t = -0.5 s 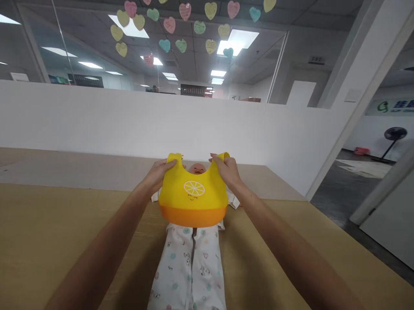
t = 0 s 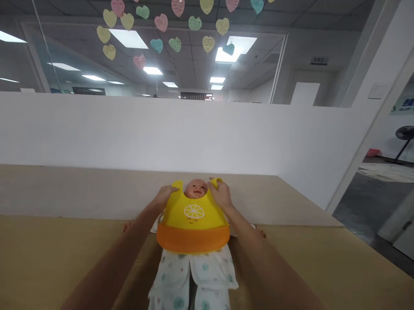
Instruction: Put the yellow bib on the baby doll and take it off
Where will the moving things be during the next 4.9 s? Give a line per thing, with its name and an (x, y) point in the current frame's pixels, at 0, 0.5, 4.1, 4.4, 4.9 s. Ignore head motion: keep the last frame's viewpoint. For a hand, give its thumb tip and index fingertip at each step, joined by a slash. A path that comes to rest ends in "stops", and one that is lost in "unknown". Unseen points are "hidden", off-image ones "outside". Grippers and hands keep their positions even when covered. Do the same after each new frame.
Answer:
yellow bib with orange pocket: (193, 220) (196, 224) (196, 236) stops
left hand: (181, 190)/(178, 190) (185, 194)/(188, 197) (184, 196)/(184, 187) (184, 197)/(183, 188) (184, 192)/(185, 191)
right hand: (209, 182)/(207, 181) (210, 186)/(208, 191) (198, 192)/(196, 195) stops

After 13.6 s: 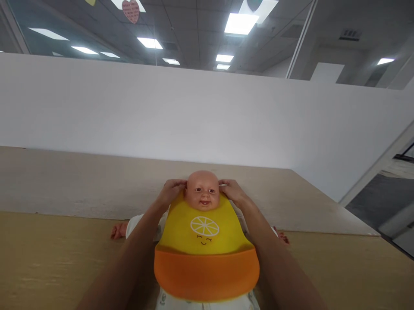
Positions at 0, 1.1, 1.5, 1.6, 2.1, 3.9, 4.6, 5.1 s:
yellow bib with orange pocket: (206, 247) (204, 240) (204, 241) (204, 241) (203, 235) (198, 227) (203, 228) (203, 232)
baby doll in white pajamas: (206, 290) (203, 281) stops
left hand: (187, 188)/(192, 188) (185, 195)/(187, 202) (187, 198)/(190, 198) (185, 198)/(188, 199) (185, 198)/(187, 192) (180, 206)/(180, 207) (175, 261)/(175, 231) (180, 265)/(182, 242)

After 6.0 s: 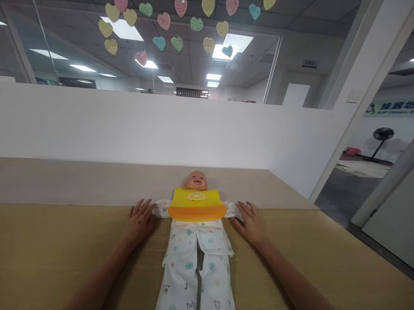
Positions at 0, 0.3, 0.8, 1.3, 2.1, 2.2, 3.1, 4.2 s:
left hand: (152, 215)/(156, 206) (150, 212)/(155, 206) (156, 234)/(162, 220) outside outside outside outside outside
right hand: (235, 219)/(235, 206) (239, 215)/(234, 206) (236, 234)/(231, 217) (240, 287)/(232, 260) (243, 291)/(234, 277) (243, 291)/(234, 277) (244, 292)/(234, 284) (244, 292)/(235, 282)

